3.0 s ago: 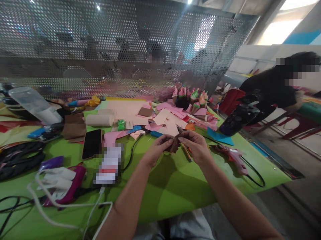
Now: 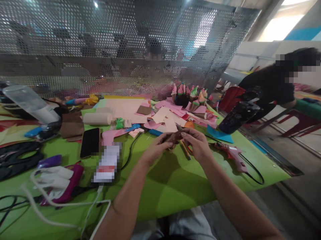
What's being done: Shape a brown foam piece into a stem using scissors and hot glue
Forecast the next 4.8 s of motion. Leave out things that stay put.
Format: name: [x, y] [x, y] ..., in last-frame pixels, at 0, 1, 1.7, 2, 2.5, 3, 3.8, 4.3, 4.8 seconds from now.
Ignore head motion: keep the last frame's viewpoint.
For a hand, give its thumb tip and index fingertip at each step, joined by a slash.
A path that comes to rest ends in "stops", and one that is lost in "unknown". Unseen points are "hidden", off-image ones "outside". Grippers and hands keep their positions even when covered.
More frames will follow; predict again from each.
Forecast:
left hand: [173, 145]/[176, 136] [173, 146]/[176, 135] [171, 142]/[176, 134] [171, 142]/[176, 134] [171, 143]/[176, 133] [171, 144]/[176, 134] [168, 142]/[173, 132] [164, 133]/[166, 129] [165, 133]/[167, 140]
right hand: [180, 134]/[179, 135] [176, 139]/[177, 137] [174, 140]/[176, 137] [175, 140]/[176, 137] [176, 139]/[176, 137] [176, 138]/[177, 138] [180, 134]/[179, 136] [181, 132]/[181, 133] [184, 130]/[184, 130]

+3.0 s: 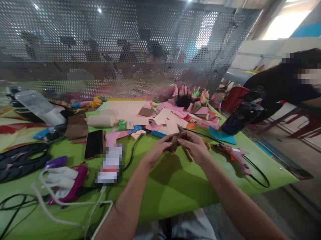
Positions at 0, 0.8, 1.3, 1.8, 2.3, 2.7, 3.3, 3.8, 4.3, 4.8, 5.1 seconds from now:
brown foam piece: [174, 142] [174, 141] [172, 139] [174, 136] [172, 138] [172, 139] [172, 139] [175, 135] stops
left hand: [173, 145]/[178, 135] [170, 144]/[175, 134] [165, 135]/[168, 130] [167, 134]/[169, 141] [165, 131]/[179, 139] [165, 132]/[179, 141] [167, 132]/[179, 139] [166, 132]/[172, 142] [173, 140]/[169, 140] [170, 136]/[166, 139] [170, 137]/[165, 140]
right hand: [177, 140]/[178, 139] [181, 136]/[180, 137] [182, 134]/[182, 134] [186, 131]/[185, 132] [183, 134]/[182, 134] [183, 135]/[182, 136] [183, 135]/[183, 136] [187, 132]/[188, 133] [185, 132]/[185, 133] stops

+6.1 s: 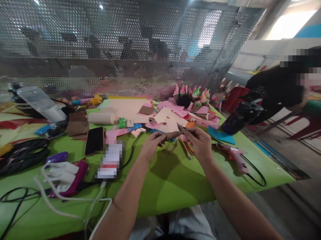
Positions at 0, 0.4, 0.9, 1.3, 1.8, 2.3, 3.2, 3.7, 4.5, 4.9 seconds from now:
left hand: [167, 137]/[165, 138] [165, 136]/[163, 138] [168, 136]/[165, 138] [176, 141]/[175, 135] [176, 140]/[177, 135] [175, 139]/[178, 135] [174, 136]/[176, 133] [175, 138]/[176, 136] [171, 134]/[169, 137] [171, 134]/[171, 138]

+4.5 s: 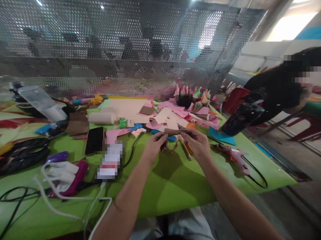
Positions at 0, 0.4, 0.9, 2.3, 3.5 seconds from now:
brown foam piece: [172, 132] [173, 132] [172, 134] [166, 130] [158, 127]
left hand: [171, 134]/[170, 137] [172, 135]/[172, 139] [170, 135]/[170, 135] [164, 132]/[163, 131] [159, 132]/[161, 130]
right hand: [180, 134]/[179, 131] [181, 134]/[179, 132] [181, 134]/[179, 132] [235, 158]/[240, 158] unknown

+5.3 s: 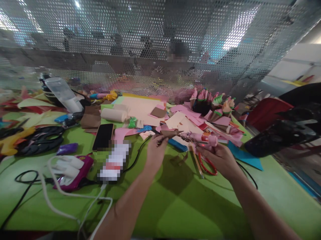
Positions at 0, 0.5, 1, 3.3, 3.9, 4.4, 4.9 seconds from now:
right hand: [196, 148]/[196, 152] [198, 146]/[197, 150] [195, 148]/[195, 151] [194, 150]/[198, 156] [198, 146]/[205, 156] [198, 146]/[206, 157] [196, 148]/[200, 156]

